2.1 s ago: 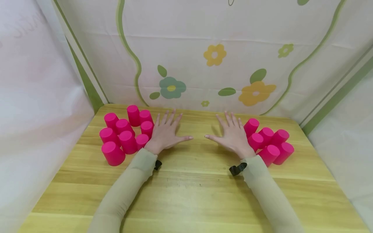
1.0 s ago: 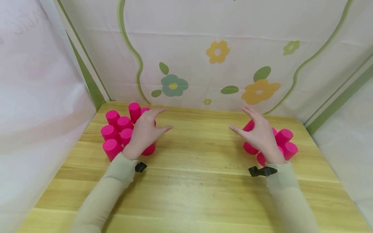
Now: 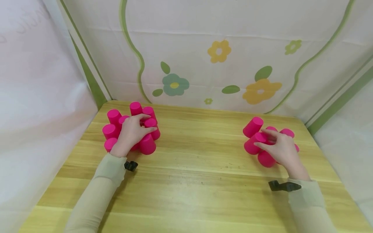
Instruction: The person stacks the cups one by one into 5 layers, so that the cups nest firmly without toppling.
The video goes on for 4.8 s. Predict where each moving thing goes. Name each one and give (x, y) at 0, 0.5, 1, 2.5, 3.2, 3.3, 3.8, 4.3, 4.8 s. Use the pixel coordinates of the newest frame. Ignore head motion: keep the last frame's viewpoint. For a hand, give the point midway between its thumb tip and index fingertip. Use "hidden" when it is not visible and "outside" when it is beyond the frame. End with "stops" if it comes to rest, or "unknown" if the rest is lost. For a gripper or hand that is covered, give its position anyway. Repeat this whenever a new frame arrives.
pink plastic cup: (152, 127) (155, 125) (171, 121) (191, 117) (191, 118) (190, 117) (190, 117) (191, 117) (190, 114)
pink plastic cup: (255, 144) (255, 144) (254, 143) (253, 143) (228, 131) (222, 130) (207, 121) (203, 119) (204, 118)
left hand: (151, 122) (153, 118) (171, 117) (193, 111) (192, 112) (192, 112) (192, 112) (192, 112) (187, 112)
right hand: (260, 137) (261, 138) (261, 139) (261, 139) (236, 126) (230, 124) (212, 115) (205, 114) (213, 113)

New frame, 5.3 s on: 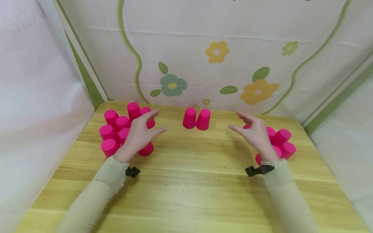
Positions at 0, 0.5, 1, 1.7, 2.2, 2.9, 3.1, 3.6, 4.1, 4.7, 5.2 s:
pink plastic cup: (146, 149) (145, 144) (153, 147) (175, 137) (208, 127) (220, 110) (220, 114) (215, 120) stops
pink plastic cup: (266, 158) (266, 158) (267, 157) (267, 156) (268, 156) (266, 155) (265, 155) (261, 149) (246, 123) (233, 115) (231, 120)
left hand: (162, 119) (147, 135) (152, 142) (176, 134) (206, 123) (222, 105) (223, 109) (219, 115) (220, 116) (219, 114) (201, 96)
right hand: (234, 119) (261, 132) (272, 143) (274, 149) (274, 150) (273, 150) (273, 150) (271, 145) (254, 117) (235, 109) (231, 114)

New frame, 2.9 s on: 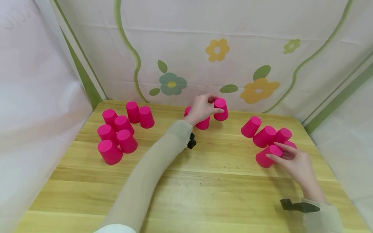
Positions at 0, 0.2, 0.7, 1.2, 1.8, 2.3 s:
pink plastic cup: (220, 109) (221, 114) (216, 119) stops
pink plastic cup: (268, 157) (268, 157) (264, 151) (249, 124) (234, 115) (231, 120)
left hand: (222, 104) (223, 109) (219, 114) (220, 115) (219, 113) (201, 96)
right hand: (274, 150) (274, 150) (272, 145) (255, 116) (235, 108) (231, 113)

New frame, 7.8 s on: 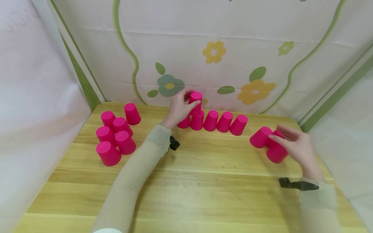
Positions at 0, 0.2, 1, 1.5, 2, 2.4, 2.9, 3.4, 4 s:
pink plastic cup: (132, 114) (132, 114) (132, 114) (132, 114) (138, 117) (147, 114) (174, 115) (201, 121) (214, 90)
left hand: (197, 95) (196, 95) (153, 99) (133, 103) (136, 109) (146, 107) (176, 111) (206, 117) (214, 81)
right hand: (277, 131) (280, 135) (289, 144) (288, 146) stops

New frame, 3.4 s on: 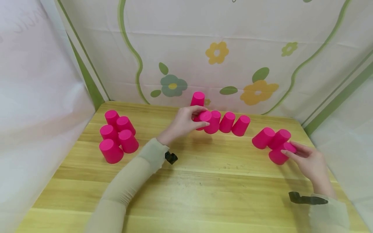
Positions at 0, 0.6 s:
pink plastic cup: (203, 120) (216, 90)
left hand: (208, 117) (217, 82)

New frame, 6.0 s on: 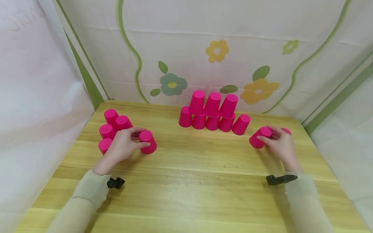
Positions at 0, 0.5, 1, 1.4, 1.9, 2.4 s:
pink plastic cup: (261, 137) (262, 123) (252, 109) (245, 109) stops
pink plastic cup: (147, 142) (149, 141) (148, 142) (149, 142) (164, 120) (198, 91)
left hand: (146, 138) (147, 138) (147, 138) (147, 138) (160, 115) (196, 84)
right hand: (265, 131) (268, 117) (258, 100) (249, 100) (248, 101) (247, 103)

